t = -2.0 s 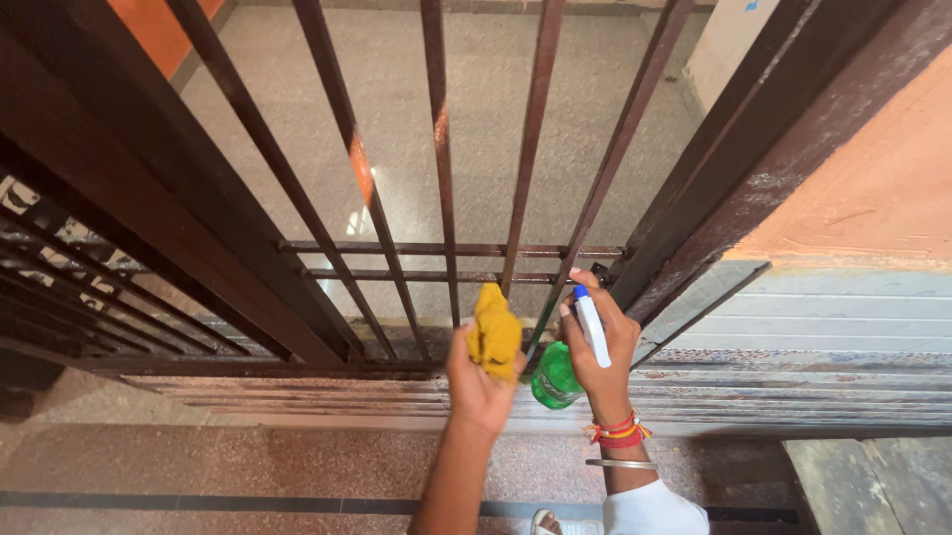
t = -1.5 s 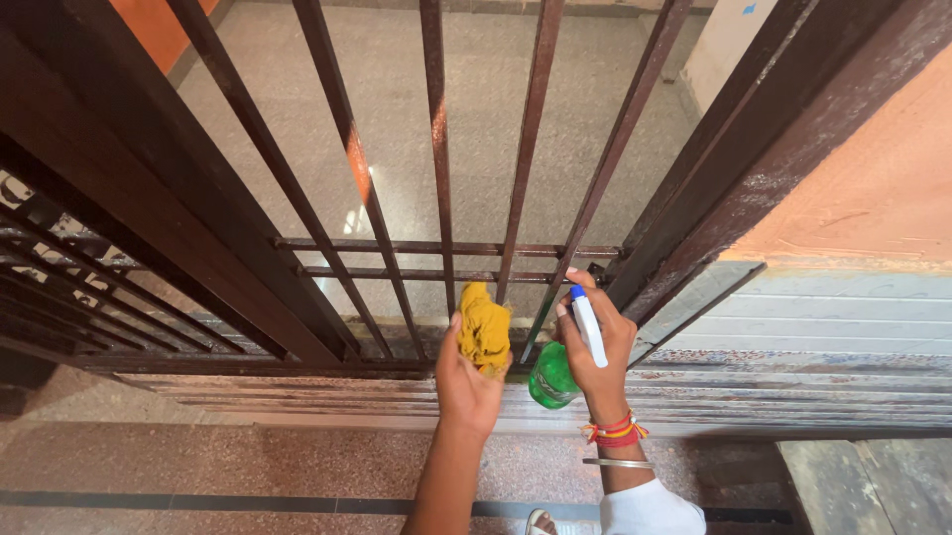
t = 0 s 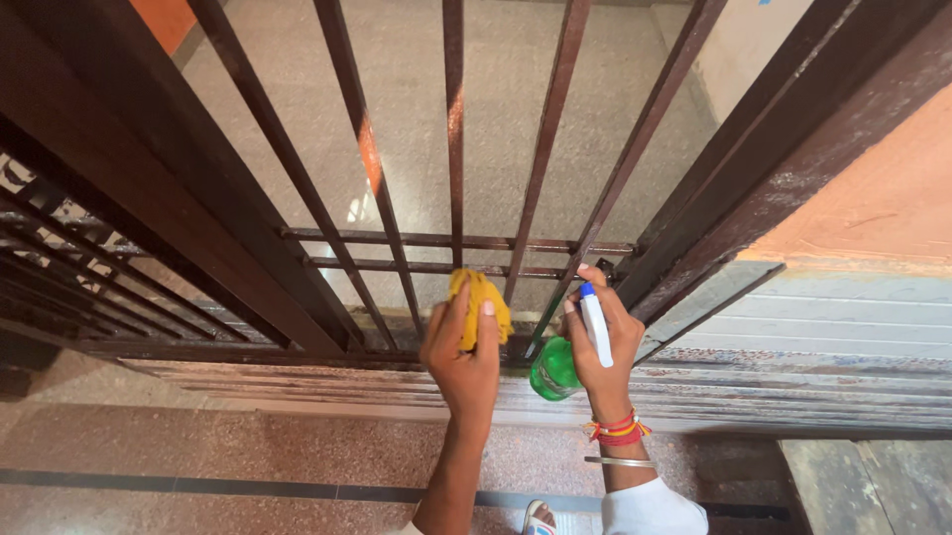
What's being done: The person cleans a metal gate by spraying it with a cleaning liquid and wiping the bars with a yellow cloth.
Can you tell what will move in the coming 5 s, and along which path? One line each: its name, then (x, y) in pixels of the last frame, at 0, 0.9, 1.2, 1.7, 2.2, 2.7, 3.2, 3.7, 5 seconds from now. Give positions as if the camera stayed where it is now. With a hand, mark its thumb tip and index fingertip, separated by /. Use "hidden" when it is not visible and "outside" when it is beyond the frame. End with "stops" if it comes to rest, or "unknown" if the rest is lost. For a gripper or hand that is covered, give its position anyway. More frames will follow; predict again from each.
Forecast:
yellow cloth: (479, 308) (512, 290) (507, 278) (520, 295) (499, 290) (510, 293) (515, 301) (503, 309) (546, 288)
green spray bottle: (562, 361) (566, 362) (566, 364) (567, 362) (564, 359) (567, 368) (568, 373) (568, 366) (580, 379)
left hand: (486, 305)/(472, 276) (515, 272)/(502, 231) (511, 280)/(491, 235) (513, 287)/(497, 238) (507, 294)/(490, 255) (515, 302)/(497, 260) (518, 305)/(503, 263) (476, 291)/(504, 285) (563, 300)/(539, 255)
right hand: (570, 305)/(577, 276) (570, 306)/(575, 293) (567, 307)/(573, 294) (569, 308)/(576, 296) (569, 305)/(576, 282) (570, 309)/(575, 295) (570, 310)/(574, 293) (568, 307)/(576, 281) (579, 311)/(584, 282)

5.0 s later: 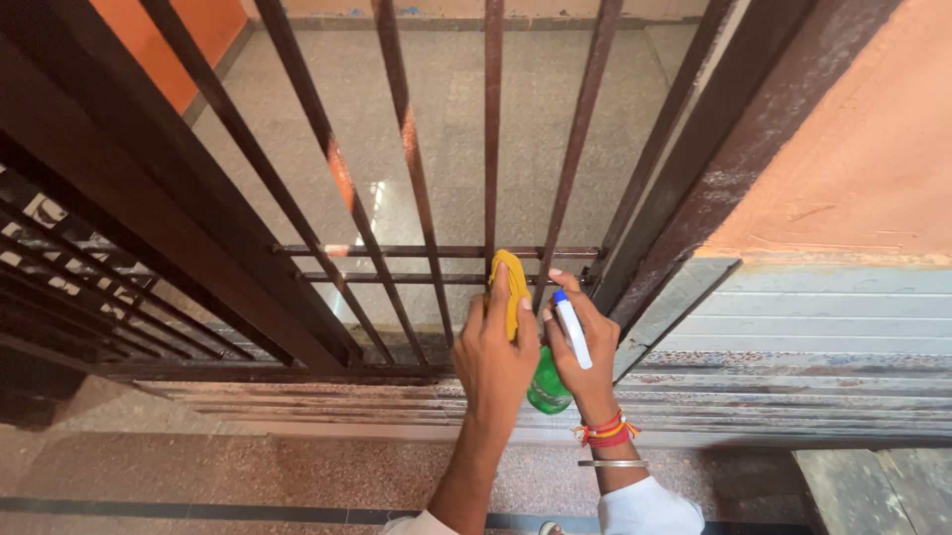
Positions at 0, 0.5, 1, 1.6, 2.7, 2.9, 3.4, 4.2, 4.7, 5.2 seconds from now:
yellow cloth: (510, 290) (514, 298) (539, 282) (510, 274) (587, 281) (609, 301) (602, 319) (540, 310) (550, 303) (582, 305)
green spray bottle: (552, 377) (554, 381) (553, 384) (548, 372) (573, 392) (577, 396) (582, 390) (592, 388) (591, 395) (587, 399)
brown barred metal gate: (421, 199) (414, 204) (410, 202) (413, 199) (475, 199) (477, 198) (485, 197) (494, 208) (489, 211) (486, 204)
left hand: (527, 301)/(502, 259) (533, 306)/(500, 263) (556, 294)/(525, 236) (526, 299)/(498, 243) (609, 305)/(561, 244) (614, 304)/(575, 243) (591, 315)/(579, 261) (540, 291)/(539, 252) (570, 318)/(531, 269) (559, 296)/(575, 273)
right hand: (548, 312)/(552, 284) (546, 315)/(550, 307) (542, 310)/(549, 300) (549, 318)/(553, 299) (550, 330)/(561, 305) (556, 331)/(559, 299) (557, 333)/(558, 298) (573, 332)/(570, 308) (573, 340)/(563, 313) (557, 339)/(558, 315)

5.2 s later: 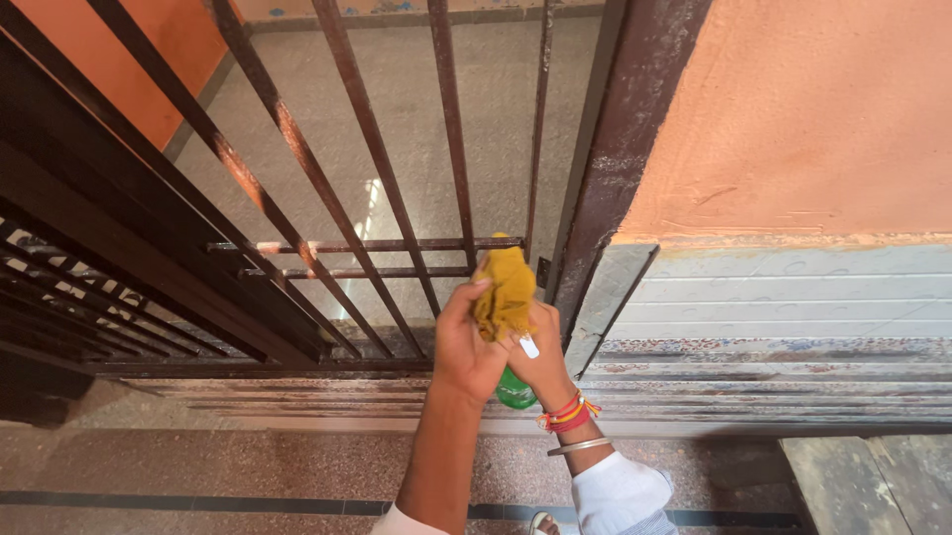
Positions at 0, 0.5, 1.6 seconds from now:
yellow cloth: (504, 291) (515, 312) (503, 309)
green spray bottle: (516, 383) (511, 381) (554, 418)
left hand: (479, 282)/(499, 259) (493, 312)/(508, 277) (512, 319)/(486, 271)
right hand: (487, 325)/(492, 302) (493, 325)/(494, 290) (547, 358)/(549, 354)

